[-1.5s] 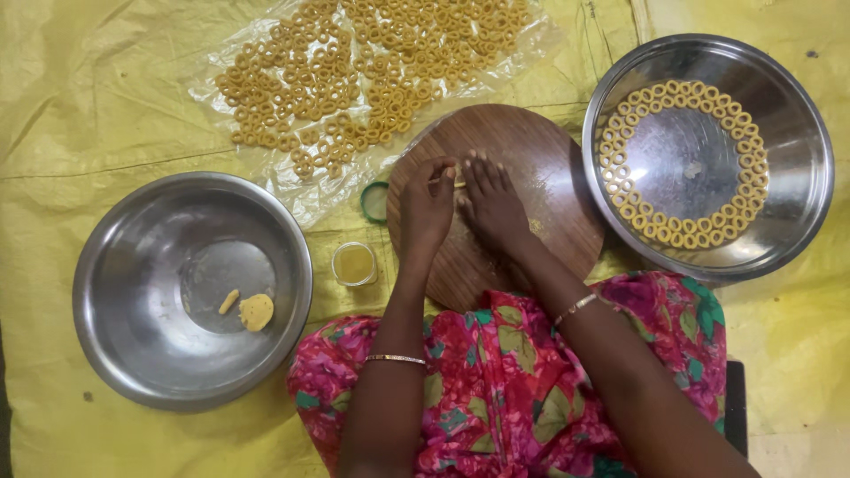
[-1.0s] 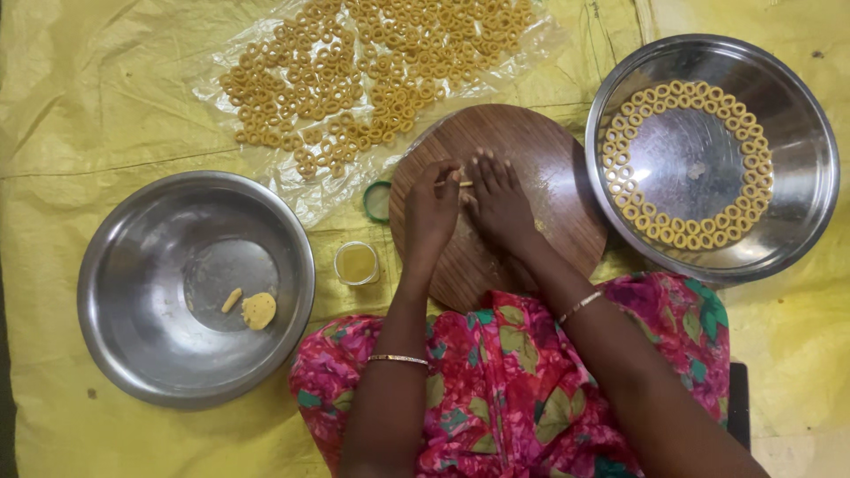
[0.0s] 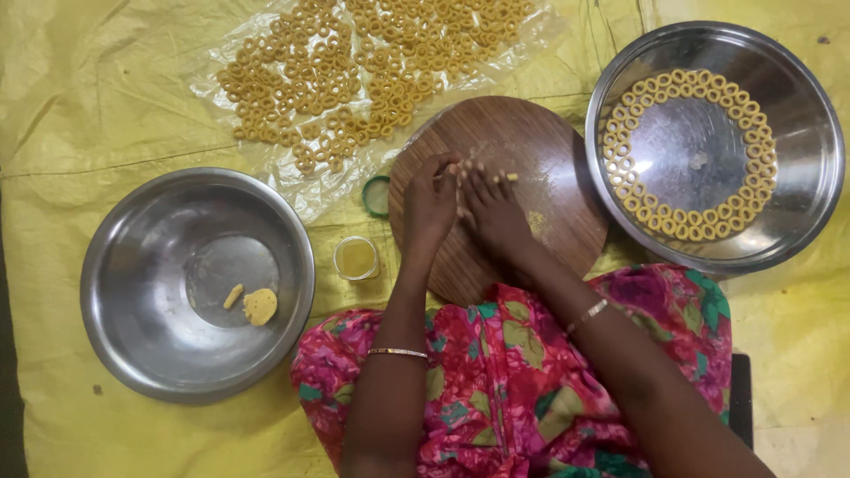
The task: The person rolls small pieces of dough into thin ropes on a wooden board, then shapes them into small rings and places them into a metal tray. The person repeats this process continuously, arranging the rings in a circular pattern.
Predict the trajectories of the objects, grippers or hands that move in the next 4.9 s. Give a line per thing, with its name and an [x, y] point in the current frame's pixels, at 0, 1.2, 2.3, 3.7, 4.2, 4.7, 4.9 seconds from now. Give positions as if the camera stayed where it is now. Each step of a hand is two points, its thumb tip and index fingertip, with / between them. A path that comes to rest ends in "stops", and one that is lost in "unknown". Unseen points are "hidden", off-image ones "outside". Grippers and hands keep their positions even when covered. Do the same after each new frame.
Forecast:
thin yellow dough rope: [486, 178] [482, 183] [492, 196] [493, 186] [496, 171] [504, 185] [503, 179]
left hand: [454, 166]/[457, 155] [460, 169]/[459, 159] [461, 167]/[460, 158] [462, 171]/[457, 157] [464, 172]/[458, 160] [469, 176]/[465, 164] [494, 187]/[494, 182]
right hand: [461, 212]/[464, 174] [465, 211]/[480, 170] [486, 234]/[496, 193] [496, 215]/[505, 177] [491, 182]/[507, 144] [503, 209]/[517, 170] [503, 198]/[516, 159]

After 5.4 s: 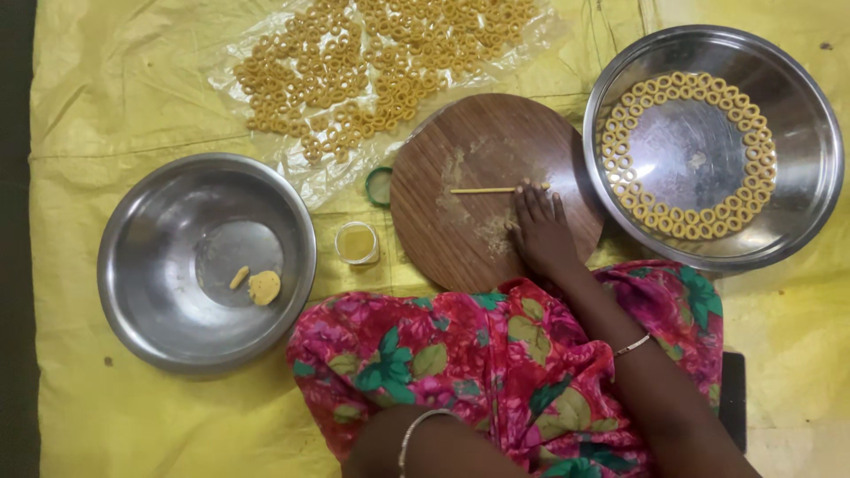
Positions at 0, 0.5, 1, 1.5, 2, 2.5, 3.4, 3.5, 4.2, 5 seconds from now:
thin yellow dough rope: [498, 190] [498, 202] [501, 178] [503, 166] [503, 180] [503, 185] [510, 189] [511, 185] [498, 188] [482, 182]
left hand: outside outside [452, 158]/[456, 138] [422, 141]/[426, 134] [426, 140]/[431, 132] [428, 138]/[436, 133] [461, 190]/[464, 183] [462, 187]/[464, 181] [444, 188]/[451, 176] [453, 168]/[443, 154]
right hand: [511, 228]/[520, 189] [512, 237]/[521, 198] [503, 189]/[517, 151] [511, 176]/[525, 140] [519, 203]/[531, 167] [541, 202]/[548, 172] [559, 193]/[555, 176] [556, 188]/[558, 180] [545, 190]/[542, 178] [504, 217]/[516, 177]

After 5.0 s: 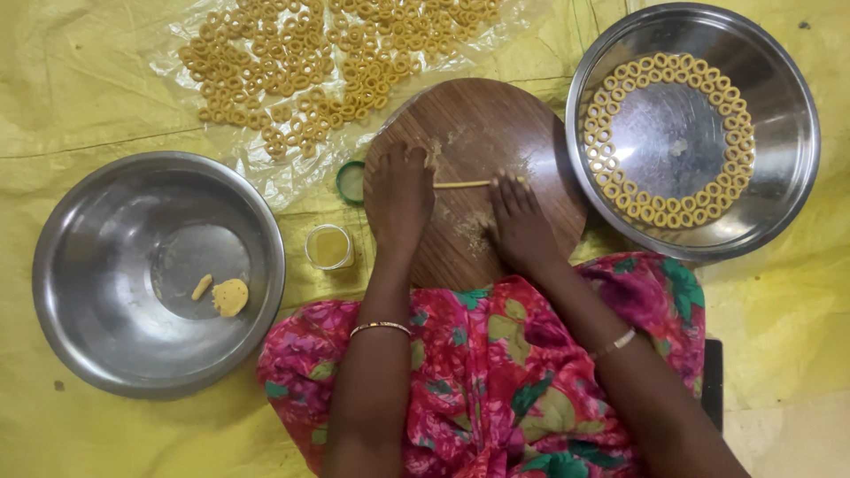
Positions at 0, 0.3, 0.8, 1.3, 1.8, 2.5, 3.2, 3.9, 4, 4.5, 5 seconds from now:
thin yellow dough rope: [462, 185] [463, 168] [469, 176] [473, 183] [476, 188] [488, 189] [460, 188] [454, 169] [457, 184] [461, 180] [465, 178]
left hand: [432, 172]/[421, 156] [437, 173]/[426, 150] [441, 173]/[430, 151] [445, 171]/[436, 148] [442, 172]/[433, 149] [422, 194]/[427, 172] [403, 191]/[403, 179] [402, 185]/[401, 168] [404, 183]/[403, 168] [412, 181]/[407, 168] [416, 182]/[410, 166]
right hand: [485, 220]/[497, 178] [479, 185]/[495, 147] [487, 196]/[503, 159] [495, 209]/[509, 171] [504, 218]/[519, 180] [546, 192]/[543, 173] [515, 196]/[510, 186] [486, 199]/[505, 162] [489, 222]/[506, 183] [494, 222]/[512, 181] [498, 214]/[519, 174]

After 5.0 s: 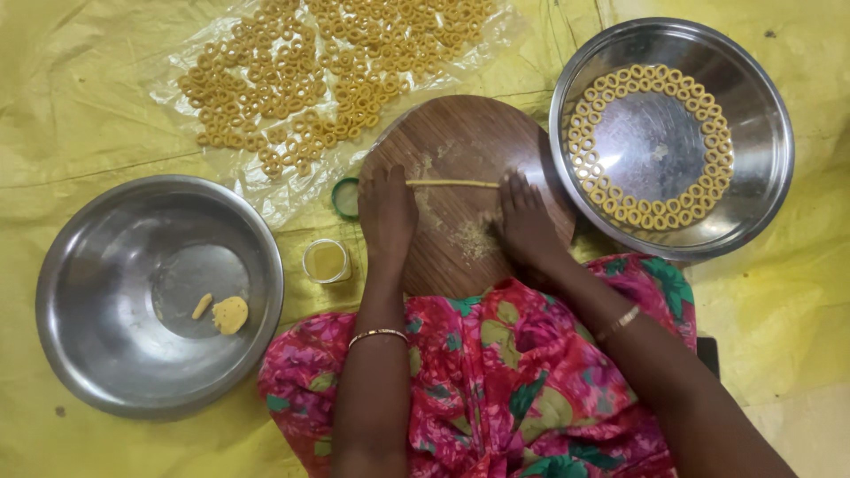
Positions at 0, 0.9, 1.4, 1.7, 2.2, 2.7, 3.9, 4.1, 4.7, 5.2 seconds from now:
thin yellow dough rope: [454, 182] [461, 177] [465, 184] [467, 187] [478, 189] [463, 195] [460, 189] [462, 196] [453, 182] [446, 193]
left hand: [407, 187]/[400, 172] [407, 185]/[401, 173] [408, 186]/[399, 173] [404, 189]/[400, 170] [406, 195]/[409, 180] [393, 197]/[393, 182] [388, 192]/[383, 163] [385, 193]/[384, 165] [390, 186]/[382, 162] [395, 189]/[385, 166]
right hand: [489, 216]/[507, 176] [502, 201]/[522, 164] [512, 206]/[528, 170] [520, 216]/[535, 182] [545, 194]/[544, 187] [529, 195]/[529, 188] [536, 208]/[532, 177] [534, 214]/[536, 180] [491, 210]/[505, 170] [473, 206]/[487, 167]

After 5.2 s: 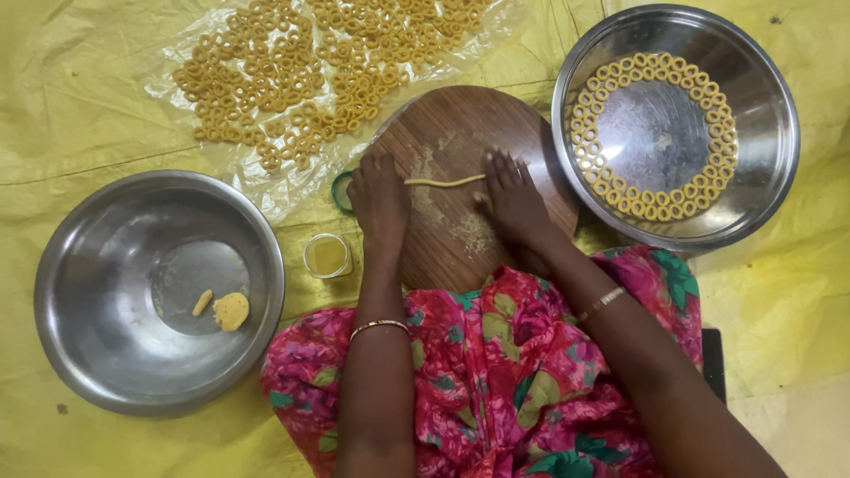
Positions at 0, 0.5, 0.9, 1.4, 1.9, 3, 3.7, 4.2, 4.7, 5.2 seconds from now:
thin yellow dough rope: [449, 185] [453, 198] [446, 184] [459, 197] [479, 166] [461, 181] [463, 183] [463, 178] [464, 168] [464, 185]
left hand: [397, 181]/[388, 158] [392, 183]/[386, 161] [393, 186]/[379, 160] [395, 196]/[394, 178] [406, 184]/[413, 178] [394, 159]/[391, 140] [394, 159]/[390, 139] [394, 151]/[387, 137] [394, 148]/[385, 137] [389, 144]/[381, 133]
right hand: [476, 197]/[490, 157] [487, 226]/[491, 185] [459, 207]/[470, 163] [525, 186]/[521, 176] [554, 163]/[551, 156] [449, 218]/[459, 174] [433, 223]/[441, 179] [421, 215]/[430, 171] [412, 192]/[418, 151] [406, 224]/[406, 184]

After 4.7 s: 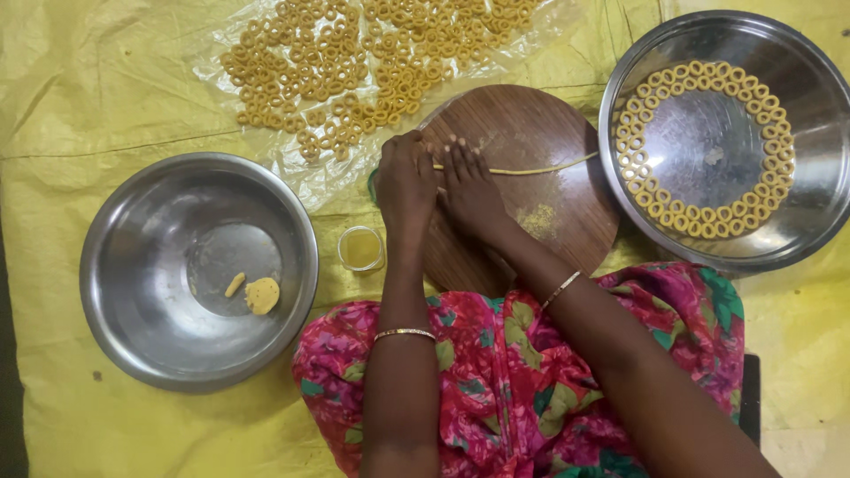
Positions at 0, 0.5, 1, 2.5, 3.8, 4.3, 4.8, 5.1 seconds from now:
thin yellow dough rope: [494, 171] [493, 189] [493, 192] [566, 62] [512, 153] [512, 147] [497, 147] [498, 146]
left hand: [426, 148]/[417, 136] [422, 144]/[414, 132] [421, 143]/[413, 130] [427, 135]/[414, 127] [483, 189]/[488, 196] [509, 174]/[509, 170] stops
right hand: [439, 192]/[448, 151] [431, 224]/[434, 184] [419, 234]/[422, 192] [644, 38]/[648, 27] [512, 216]/[511, 206] [541, 188]/[534, 179] [532, 187]/[531, 180] [533, 186]/[531, 179]

